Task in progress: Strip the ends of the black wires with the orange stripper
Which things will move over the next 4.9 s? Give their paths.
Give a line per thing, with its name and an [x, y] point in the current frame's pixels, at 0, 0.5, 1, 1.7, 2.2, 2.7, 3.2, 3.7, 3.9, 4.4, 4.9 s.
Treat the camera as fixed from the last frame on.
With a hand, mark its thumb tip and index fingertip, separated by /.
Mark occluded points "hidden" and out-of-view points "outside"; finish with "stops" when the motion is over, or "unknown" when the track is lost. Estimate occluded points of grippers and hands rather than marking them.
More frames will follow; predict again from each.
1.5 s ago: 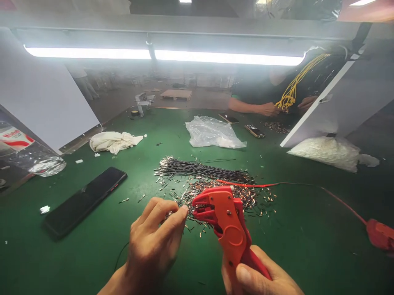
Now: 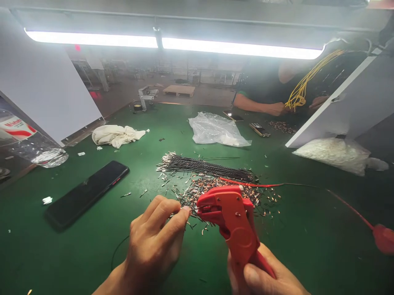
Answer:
orange wire stripper: [239, 228] [237, 229] [237, 229] [241, 229] [243, 231] [242, 229] [265, 213] [204, 275] [202, 279] [207, 276] [207, 276]
thin black wire: [127, 238] [121, 241] [116, 243] [117, 242] [118, 241] [119, 239] [113, 238] [126, 232] [142, 235] [154, 240] [155, 243]
left hand: [181, 213]/[191, 214] [176, 214]/[188, 213] [172, 214]/[188, 216] [173, 216]/[189, 220] [174, 218]/[189, 221] [175, 215]/[189, 217] [169, 204]/[179, 206] [178, 211]/[188, 213] [191, 223]/[203, 222] [207, 243]/[215, 242] [212, 245]/[212, 251]
right hand: [245, 270]/outside [253, 273]/[230, 294] [247, 265]/[220, 291] [247, 267]/outside [245, 271]/outside [246, 266]/outside [285, 252]/[238, 254] [213, 288]/[220, 248] outside/[217, 252] [234, 242]/[225, 248] [233, 232]/[229, 238]

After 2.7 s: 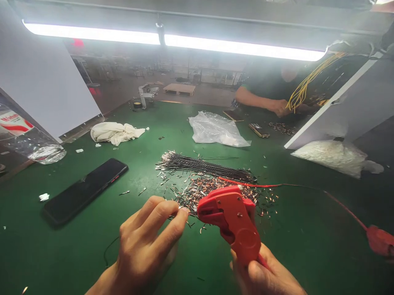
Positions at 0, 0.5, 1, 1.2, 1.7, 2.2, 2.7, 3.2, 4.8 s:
orange wire stripper: [240, 229] [264, 213] [201, 274] [199, 278] [203, 274] stops
thin black wire: [118, 238] [111, 236] [124, 230] [140, 234] [152, 239] [153, 242] [142, 238] [151, 219] [146, 220]
left hand: [174, 214]/[188, 216] [169, 203]/[178, 205] [177, 210]/[187, 212] [189, 222]/[202, 222] [205, 242]/[213, 241] [210, 244]/[210, 250] [190, 230]/[203, 227] [192, 224]/[204, 224] [200, 226]/[198, 226]
right hand: [244, 265]/[246, 294] [283, 251]/[236, 253] [211, 286]/[218, 248] outside/[214, 251] [232, 242]/[223, 247] [232, 231]/[227, 237] [239, 215]/[231, 217] [234, 210]/[228, 214] unknown

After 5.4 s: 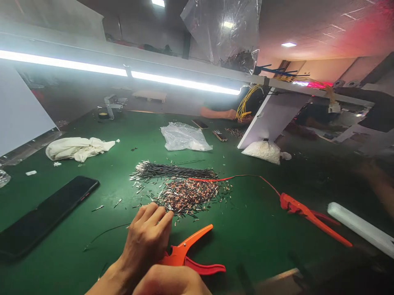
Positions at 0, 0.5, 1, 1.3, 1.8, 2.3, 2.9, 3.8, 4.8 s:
orange wire stripper: [179, 256] [179, 256] [179, 256] [179, 256] [169, 268] [185, 216] [225, 171] [197, 204] [203, 198]
thin black wire: [124, 225] [122, 226] [122, 227] [118, 224] [110, 216] [103, 225] [112, 227] [108, 231] [115, 236]
left hand: [169, 215]/[172, 221] [168, 216]/[168, 227] [168, 216]/[169, 227] [163, 210]/[168, 214] [155, 200]/[158, 202] [147, 195]/[150, 192] [155, 202]/[159, 198] [150, 203]/[158, 199] [157, 206]/[162, 201]

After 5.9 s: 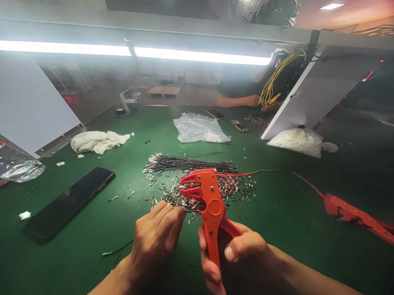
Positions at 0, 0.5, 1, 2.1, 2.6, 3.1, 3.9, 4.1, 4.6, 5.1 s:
orange wire stripper: [213, 206] [210, 212] [212, 209] [212, 192] [216, 192] [231, 193] [217, 204] [216, 209] [214, 217] [213, 216]
thin black wire: [131, 243] [135, 251] [136, 256] [139, 239] [181, 219] [200, 215] [141, 186] [140, 187] [144, 188] [143, 189]
left hand: [180, 215]/[187, 213] [187, 219]/[197, 224] [187, 223]/[195, 226] [184, 215]/[193, 214] [181, 214]/[194, 214] [190, 214]/[198, 218] [154, 186]/[161, 186] [152, 187]/[159, 186] [154, 189]/[162, 190] [155, 189]/[161, 188]
right hand: [229, 257]/[203, 248] [225, 243]/[204, 265] [221, 221]/[212, 254] [214, 209]/[206, 224] [220, 225]/[198, 218] [232, 228]/[203, 227] [222, 252]/[201, 235] [219, 262]/[199, 241] [219, 281]/[199, 253] [218, 279]/[199, 255]

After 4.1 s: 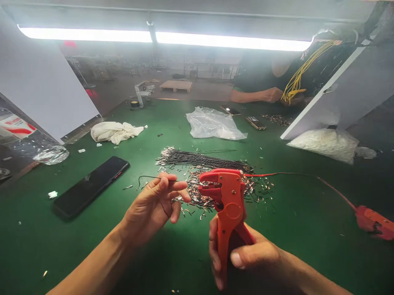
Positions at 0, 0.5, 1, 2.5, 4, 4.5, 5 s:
orange wire stripper: [231, 208] [229, 216] [228, 215] [229, 217] [228, 215] [227, 216] [225, 217]
thin black wire: [156, 178] [159, 179] [159, 180] [164, 181] [157, 183] [152, 178] [148, 181]
left hand: [168, 179]/[175, 179] [170, 181]/[176, 183] [170, 182]/[176, 181] [177, 184]/[181, 188] [178, 186]/[183, 186] [176, 182]/[178, 185] [178, 183]/[179, 188]
right hand: [235, 263]/[213, 238] [234, 283]/[212, 250] [234, 281]/[212, 253] [239, 282]/[210, 247] [241, 281]/[214, 251] [235, 278]/[215, 254] [228, 270]/[214, 253]

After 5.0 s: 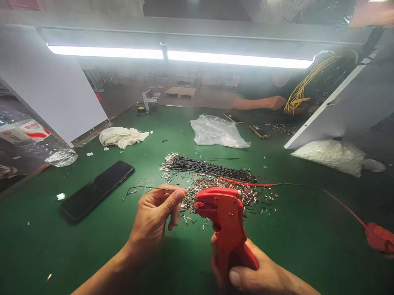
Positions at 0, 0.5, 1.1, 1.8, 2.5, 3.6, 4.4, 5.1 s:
orange wire stripper: [229, 228] [232, 225] [232, 228] [235, 224] [234, 221] [232, 216] [232, 219] [235, 221]
thin black wire: [155, 188] [154, 190] [156, 189] [146, 192] [145, 193] [195, 201] [136, 233] [134, 234]
left hand: [184, 192]/[185, 196] [187, 195]/[184, 201] [188, 195]/[184, 198] [186, 196]/[184, 199] [186, 197]/[185, 201] [191, 205]/[196, 203] [185, 202]/[193, 198] [184, 203]/[191, 202]
right hand: [232, 284]/[217, 265] [235, 279]/[218, 261] [232, 276]/[221, 279] [231, 261]/[223, 268] [233, 257]/[236, 277] [232, 246]/[227, 263] [236, 250]/[219, 265] [234, 256]/[233, 275]

